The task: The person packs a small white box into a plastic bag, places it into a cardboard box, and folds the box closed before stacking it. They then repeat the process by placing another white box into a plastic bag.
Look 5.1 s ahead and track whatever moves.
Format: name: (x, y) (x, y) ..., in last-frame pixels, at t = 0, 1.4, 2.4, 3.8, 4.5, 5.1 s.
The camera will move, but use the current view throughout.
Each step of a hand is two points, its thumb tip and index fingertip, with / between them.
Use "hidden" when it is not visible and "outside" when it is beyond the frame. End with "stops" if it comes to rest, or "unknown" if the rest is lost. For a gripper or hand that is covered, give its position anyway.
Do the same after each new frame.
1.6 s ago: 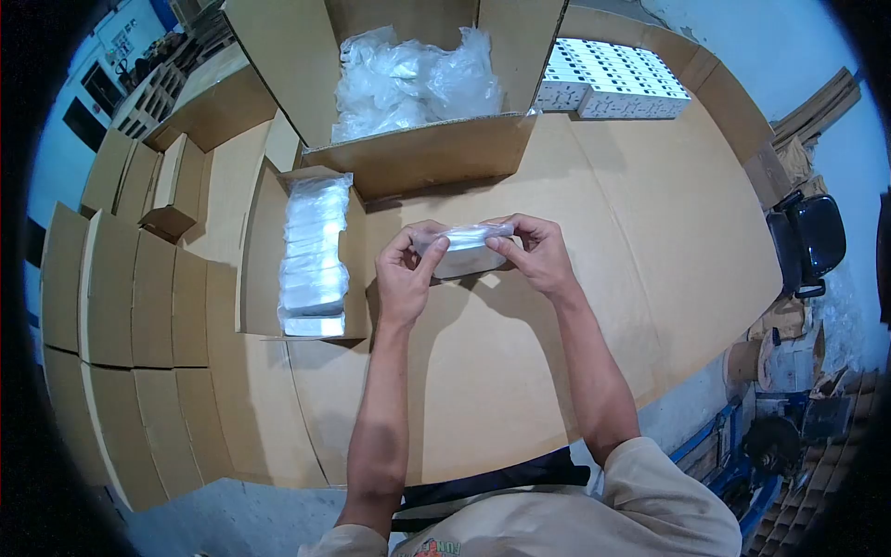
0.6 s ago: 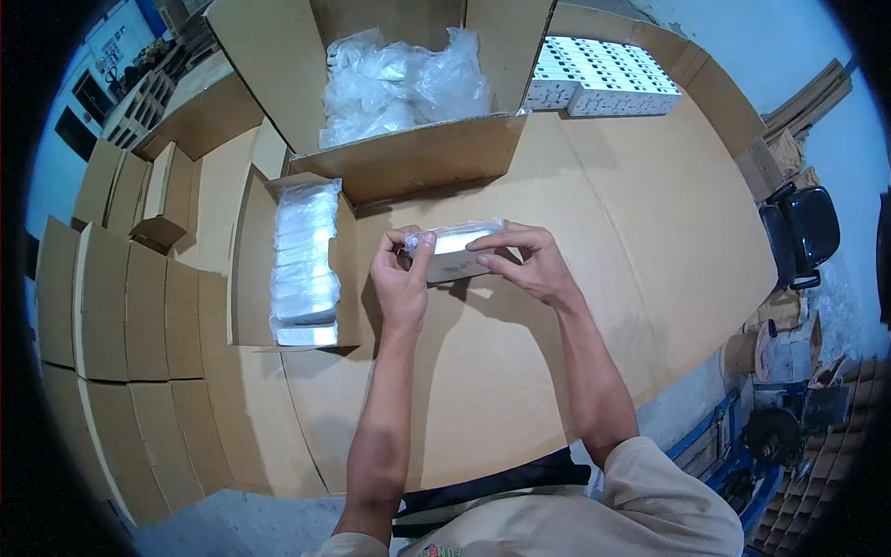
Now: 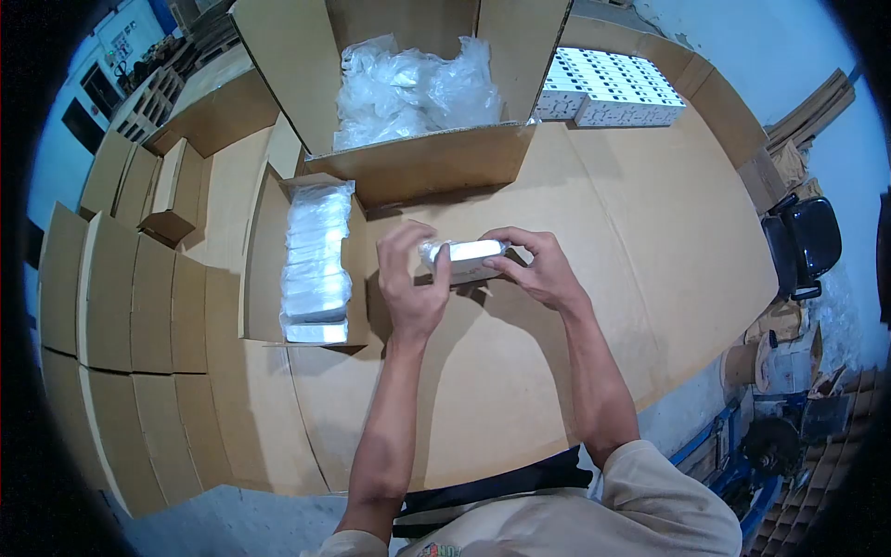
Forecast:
small white box wrapped in plastic bag: (466, 260) (429, 249) (298, 319) (306, 335) (306, 345) (377, 367)
long brown cardboard box: (308, 262) (308, 262) (308, 262) (308, 262) (317, 267) (448, 340)
left hand: (444, 247)/(430, 231) (457, 369)/(426, 322) (445, 432)/(422, 391) (415, 410)/(339, 378) (348, 327)/(285, 317) (393, 394)/(372, 326)
right hand: (487, 262)/(483, 242) (474, 266)/(478, 218) (351, 327)/(307, 309) (383, 345)/(352, 285) (472, 381)/(469, 328) (524, 397)/(566, 313)

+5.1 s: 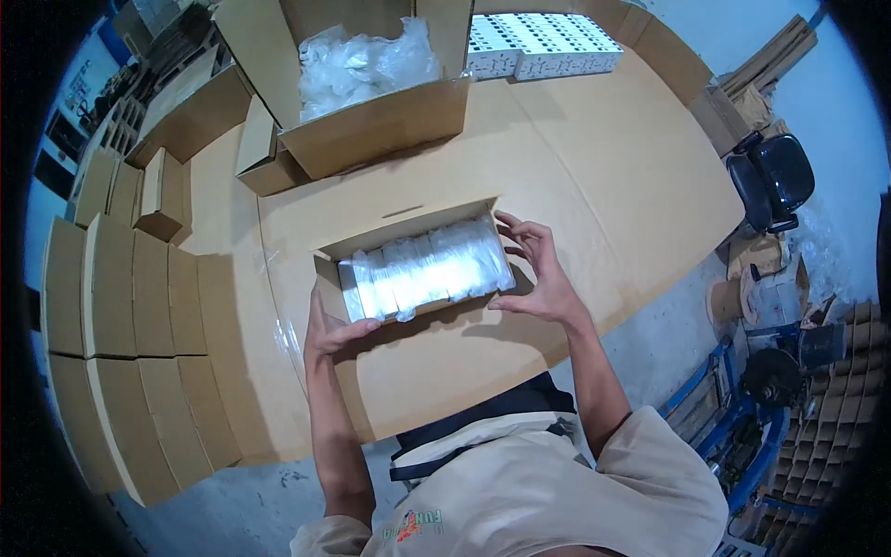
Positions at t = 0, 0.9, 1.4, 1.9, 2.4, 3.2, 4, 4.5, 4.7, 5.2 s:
long brown cardboard box: (415, 267) (415, 267) (424, 267) (421, 275) (423, 275) (434, 274) (429, 271) stops
left hand: (373, 325)/(348, 270) (385, 317)/(330, 261) (391, 328)/(358, 277) (391, 331)/(354, 278) (393, 324)/(366, 285) (389, 325)/(375, 301) (391, 322)/(377, 298) (390, 322)/(382, 307) (413, 323)/(393, 309) (431, 315)/(404, 306)
right hand: (488, 306)/(513, 224) (457, 282)/(501, 252) (463, 285)/(497, 267) (456, 323)/(453, 299) (459, 321)/(452, 294) (514, 288)/(523, 273) (462, 315)/(459, 306) (458, 314)/(454, 305) (456, 315)/(453, 304) (473, 301)/(477, 283)

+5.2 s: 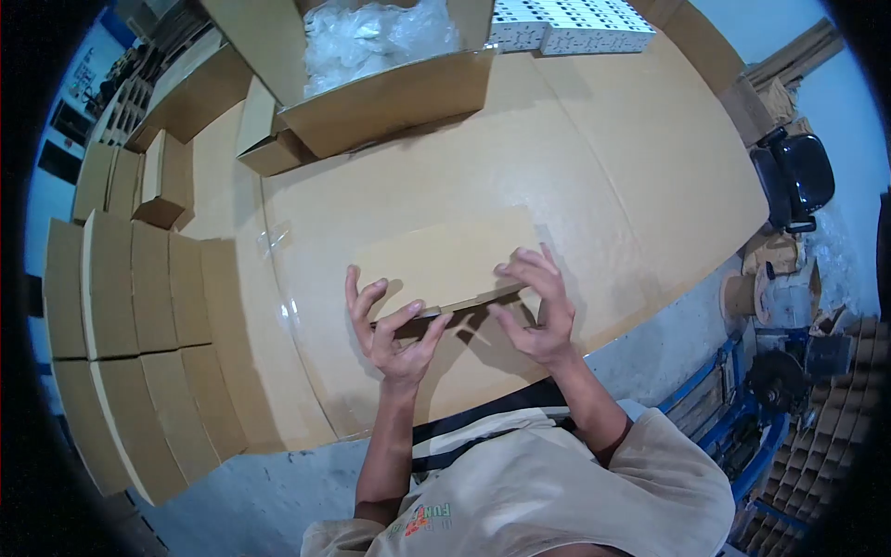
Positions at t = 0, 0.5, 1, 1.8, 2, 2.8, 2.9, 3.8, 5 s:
long brown cardboard box: (445, 265) (446, 263) (444, 265) (445, 259) (447, 261) (332, 234) (288, 224) (65, 285) (70, 287)
left hand: (446, 313)/(418, 305) (442, 313)/(418, 307) (443, 312)/(419, 308) (419, 310)/(402, 310) (418, 311)/(404, 312) (315, 316)/(240, 280) (271, 313)/(197, 284) unknown
right hand: (494, 300)/(499, 283) (520, 283)/(528, 269) (476, 310)/(473, 301) (514, 283)/(517, 275) (510, 282)/(514, 280) (576, 251)/(574, 228) (573, 250)/(572, 229) (572, 247)/(570, 224) (560, 250)/(566, 232)

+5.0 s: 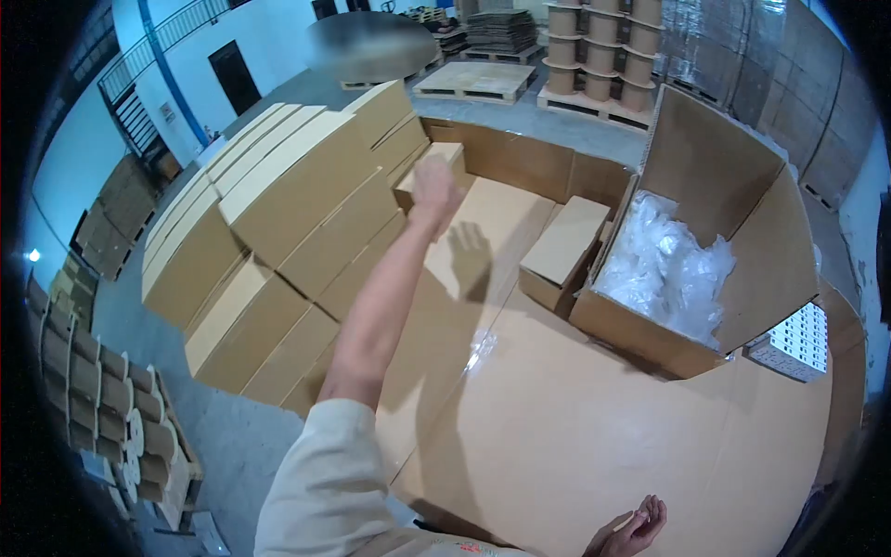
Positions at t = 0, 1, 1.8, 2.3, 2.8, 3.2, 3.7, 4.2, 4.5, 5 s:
long brown cardboard box: (436, 174) (457, 119) (515, 386) (509, 385) (519, 386) (525, 376) (535, 358) stops
left hand: (457, 189)/(442, 158) (464, 124)/(435, 77) (493, 419)/(470, 392) (429, 366)/(452, 367) (481, 476)/(443, 429) (515, 448)/(479, 413) (534, 431)/(493, 390) (522, 437)/(475, 392) (545, 488)/(552, 455) (629, 406)/(630, 385)
right hand: (643, 513)/(656, 503) (641, 515)/(659, 502) (525, 420)/(551, 392) (522, 432)/(565, 403) (539, 413)/(555, 395) (559, 400)/(573, 391) (608, 426)/(620, 416) (608, 430)/(621, 420) (612, 436)/(626, 422) (741, 400)/(765, 380)

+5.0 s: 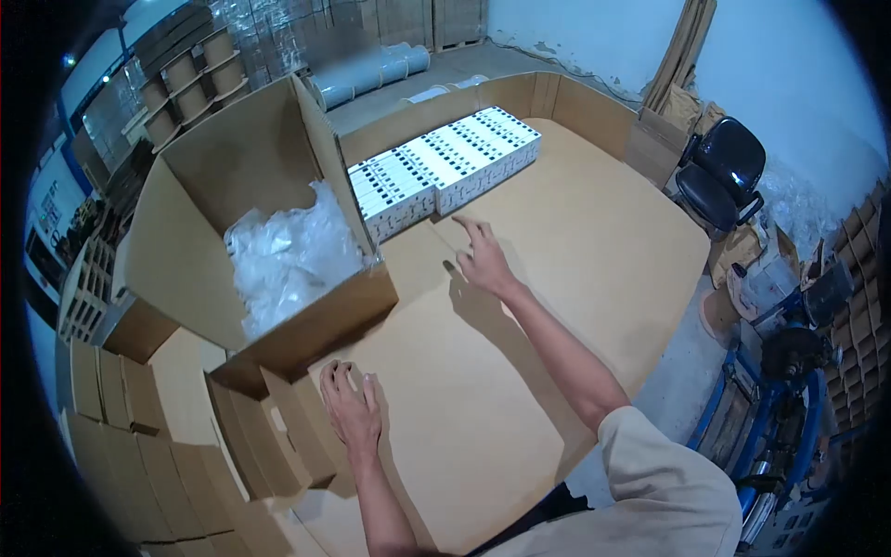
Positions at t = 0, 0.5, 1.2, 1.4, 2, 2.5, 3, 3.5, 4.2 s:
small white box: hidden (461, 190) (468, 219) (458, 259) (368, 365) (357, 361) stops
left hand: (367, 379)/(347, 367) (361, 366)/(342, 355) (362, 367)/(348, 355) (357, 367)/(350, 358) (334, 372)/(346, 364) (348, 381)/(332, 364) (351, 385)/(337, 369) (331, 392)/(304, 365) (314, 236)/(313, 242)
right hand: (459, 253)/(459, 217) (462, 205)/(455, 177) (485, 219)/(478, 204) (473, 261)/(466, 245) (383, 364)/(371, 349) (383, 364)/(382, 343) (385, 366)/(378, 339) (408, 366)/(387, 325) (409, 361)/(392, 326)

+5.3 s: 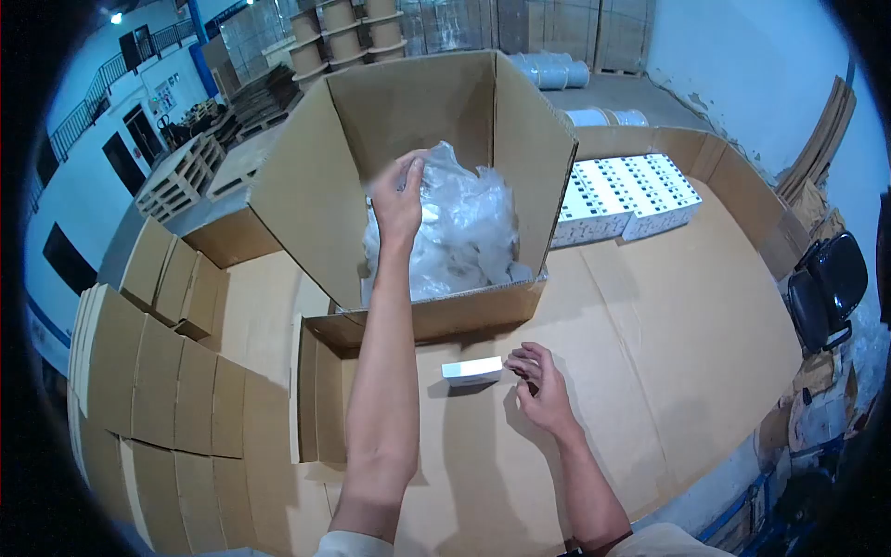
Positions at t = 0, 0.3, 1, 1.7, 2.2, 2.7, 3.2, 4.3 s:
clear plastic bag: (436, 174) (422, 233) (481, 427) (488, 406) (496, 404) (497, 397) (507, 401) (486, 447)
left hand: (421, 160)/(424, 153) (430, 212)/(410, 195) (478, 415)/(465, 400) (469, 416)/(468, 403) (476, 425)/(472, 407) (466, 414)/(467, 407) (478, 438)/(476, 411) (450, 414)/(452, 414)
right hand: (524, 382)/(524, 345) (527, 378)/(531, 347) (497, 421)/(503, 414) (501, 417)/(508, 404) (509, 420)/(514, 401) (524, 408)/(526, 401) (544, 401)/(546, 395) (503, 420)/(500, 418)

